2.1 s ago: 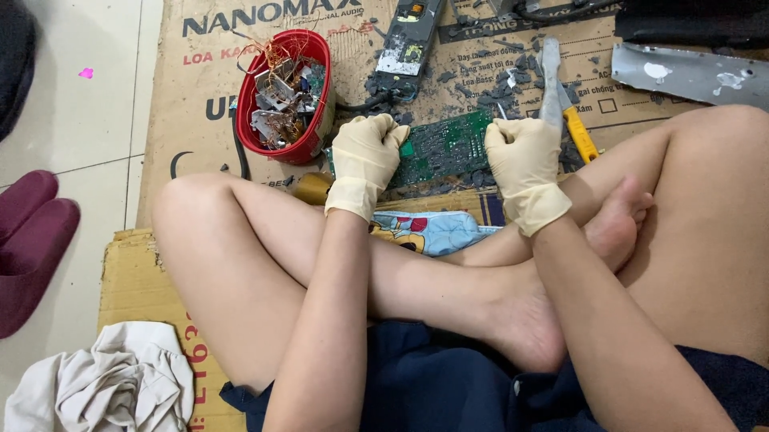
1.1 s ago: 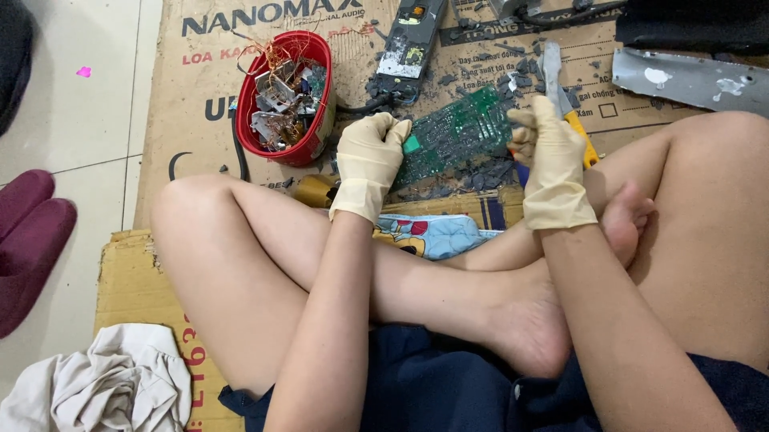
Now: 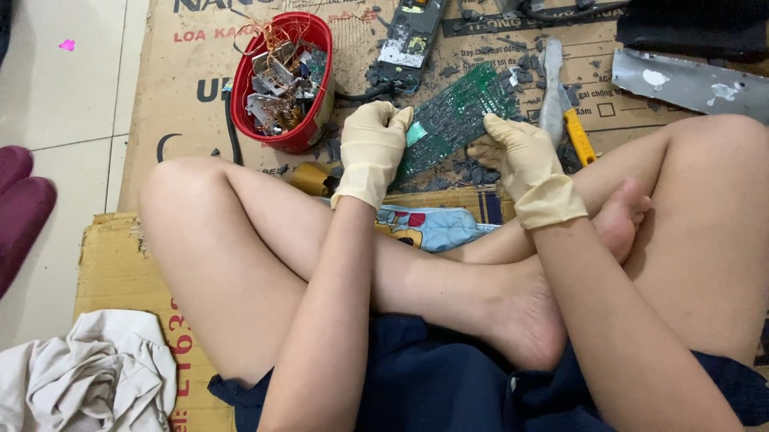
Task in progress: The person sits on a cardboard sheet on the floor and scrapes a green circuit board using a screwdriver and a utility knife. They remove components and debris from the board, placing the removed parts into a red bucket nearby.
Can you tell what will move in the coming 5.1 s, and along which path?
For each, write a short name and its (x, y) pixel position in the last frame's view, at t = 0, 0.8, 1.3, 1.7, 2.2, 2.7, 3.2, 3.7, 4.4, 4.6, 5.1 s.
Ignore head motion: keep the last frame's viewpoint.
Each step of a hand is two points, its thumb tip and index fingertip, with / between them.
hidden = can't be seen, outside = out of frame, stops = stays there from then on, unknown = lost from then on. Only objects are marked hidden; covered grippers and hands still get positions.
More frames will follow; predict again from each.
green circuit board: (447, 125) (425, 139) (450, 146) (445, 148) (451, 149) (446, 150) stops
all-metal silver knife: (553, 98) (546, 94) (485, 137) (476, 178) (471, 154) (472, 169) (473, 162) (471, 167) (472, 165) (472, 165) (477, 172)
left hand: (408, 114)/(407, 126) (406, 137)/(387, 142) (443, 157)/(430, 154) (435, 170)/(424, 176) (436, 158)/(432, 163) (429, 153)/(428, 163) (449, 172)/(426, 174) (448, 166)/(428, 172) (446, 165)/(431, 165) stops
right hand: (487, 115)/(498, 130) (510, 116)/(520, 109) (485, 152)/(491, 118) (479, 202)/(479, 176) (478, 176)/(470, 152) (476, 197)/(473, 165) (479, 194)/(471, 164) (475, 197)/(468, 169) (476, 195)/(468, 163) (477, 195)/(471, 165) (471, 193)/(475, 183)

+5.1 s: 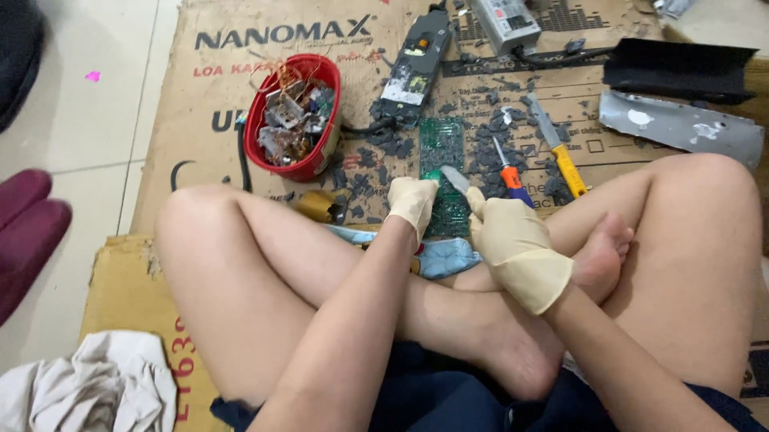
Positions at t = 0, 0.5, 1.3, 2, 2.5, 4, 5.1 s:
green circuit board: (442, 178) (445, 173) (440, 181) (446, 182) (440, 179) (454, 184) (441, 157)
all-metal silver knife: (471, 196) (490, 170) (492, 175) (486, 189) (478, 183) (444, 145) (539, 159)
left hand: (438, 193)/(427, 192) (443, 190)/(429, 187) (430, 203)/(425, 199) (441, 200)/(428, 203) (425, 182)/(426, 188) (439, 193)/(438, 194) (434, 162)/(418, 165)
right hand: (465, 216)/(469, 206) (495, 187)/(495, 182) (492, 188)/(490, 178) (480, 208)/(485, 203) (475, 195)/(478, 202) (442, 163)/(443, 158) (535, 155)/(535, 153)

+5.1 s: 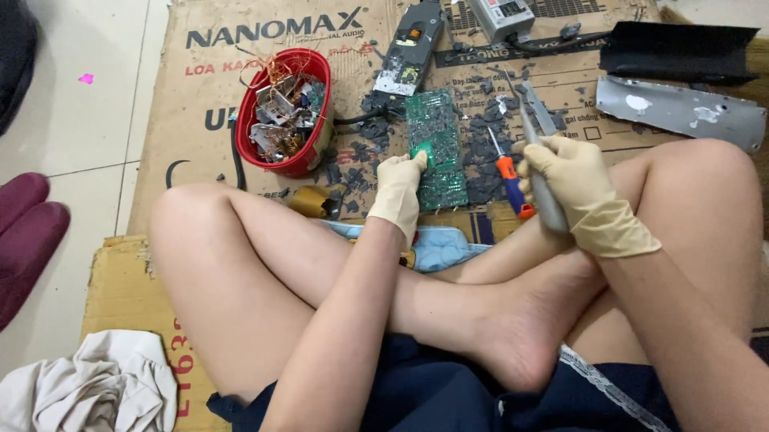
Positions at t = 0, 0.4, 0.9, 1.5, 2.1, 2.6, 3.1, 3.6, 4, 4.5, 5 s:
green circuit board: (436, 149) (447, 119) (425, 147) (425, 194) (450, 139) (470, 130) (459, 136) (444, 126) (441, 133) (447, 134) (450, 134)
all-metal silver knife: (533, 146) (530, 166) (535, 152) (517, 163) (540, 166) (535, 174) (521, 179) (523, 174) (519, 172) (487, 191) (491, 197)
left hand: (429, 154)/(413, 158) (448, 132)/(443, 136) (367, 118)/(342, 148) (406, 153)/(375, 121) (458, 125)/(418, 154) (461, 115)/(499, 143) (425, 133)/(470, 135) (409, 119)/(473, 135) (412, 126)/(466, 149) (424, 131)/(443, 147) (431, 126)/(435, 148)
right hand: (530, 143)/(530, 141) (511, 147)/(511, 163) (505, 158)/(517, 169) (492, 178)/(506, 186) (511, 161)/(520, 175) (509, 163)/(513, 183) (493, 160)/(500, 177) (504, 165)/(513, 175) (515, 159)/(524, 132) (480, 201)/(477, 189) (490, 199)/(489, 197)

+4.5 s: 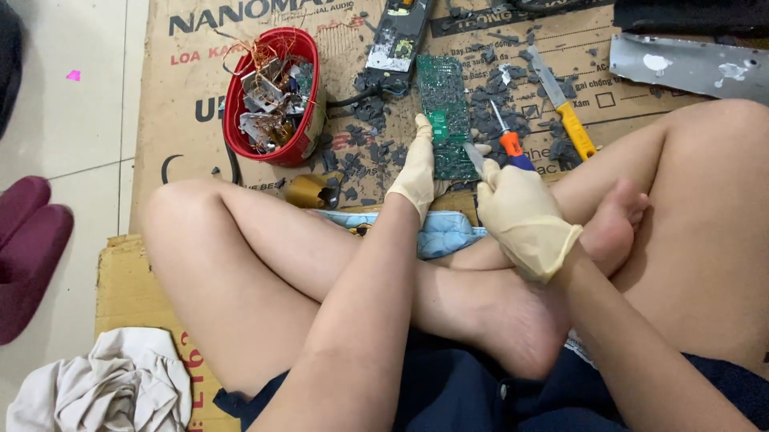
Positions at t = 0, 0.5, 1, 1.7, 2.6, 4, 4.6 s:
all-metal silver knife: (488, 174) (493, 180) (493, 189) (500, 188) (504, 187) (493, 156) (494, 192)
left hand: (422, 114)/(443, 130) (429, 109)/(434, 131) (445, 105)/(466, 135) (433, 113)/(454, 137) (430, 114)/(447, 133) (428, 124)/(461, 138) (424, 114)/(446, 139)
right hand: (481, 186)/(479, 172) (492, 182)/(492, 180) (475, 183)/(485, 193) (478, 175)/(482, 181) (489, 163)/(492, 160) (480, 157)/(486, 147) (478, 193)/(481, 191)

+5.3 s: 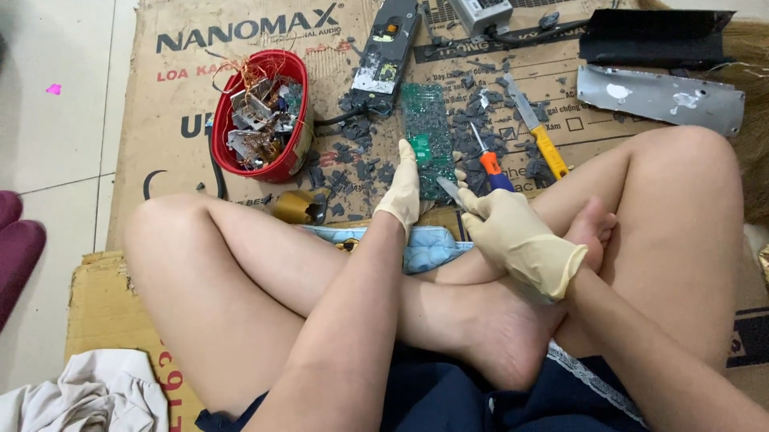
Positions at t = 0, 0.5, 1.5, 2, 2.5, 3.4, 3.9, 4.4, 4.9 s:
green circuit board: (428, 142) (429, 140) (428, 135) (432, 137) (433, 140) (430, 139) (431, 137) (430, 132) (371, 115)
all-metal silver knife: (475, 214) (473, 223) (481, 229) (468, 225) (480, 237) (480, 234) (481, 226) (482, 218) (465, 156)
left hand: (404, 135)/(427, 157) (416, 126)/(434, 154) (397, 135)/(451, 148) (401, 141)/(457, 154) (397, 142)/(454, 155) (400, 139)/(454, 152) (402, 137)/(457, 150) (396, 124)/(445, 140) (374, 123)/(411, 124)
right hand: (463, 220)/(461, 218) (448, 214)/(448, 211) (463, 229)/(457, 222) (453, 229)/(453, 228) (453, 230)/(451, 218) (468, 232)/(453, 215) (463, 221)/(460, 223) (451, 202)/(464, 160) (451, 176)/(461, 173)

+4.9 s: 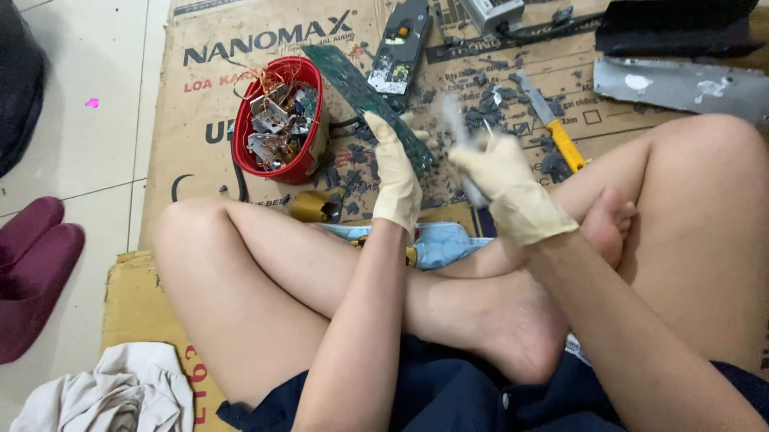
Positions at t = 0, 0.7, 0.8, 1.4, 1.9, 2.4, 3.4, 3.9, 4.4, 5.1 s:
green circuit board: (368, 108) (396, 105) (395, 106) (394, 102) (459, 83) (496, 102) (486, 112) (428, 105) (415, 137) (411, 137)
all-metal silver knife: (464, 146) (485, 89) (472, 112) (500, 87) (525, 103) (556, 113) (555, 87) (522, 85) (506, 77) (459, 148)
left hand: (369, 115)/(409, 115) (387, 105)/(427, 124) (376, 111)/(423, 127) (394, 120)/(418, 144) (438, 139)/(390, 99) (446, 151)/(424, 91) (462, 181)/(425, 130) (437, 139)/(443, 159) (392, 120)/(440, 150) (387, 123)/(414, 145)
right hand: (450, 168)/(460, 164) (464, 140)/(474, 144) (454, 150)/(460, 155) (460, 148)/(475, 143) (470, 132)/(480, 135) (490, 131)/(516, 131) (478, 139)/(523, 127) (490, 126)/(492, 142) (488, 120)/(497, 119) (462, 175)/(464, 168)

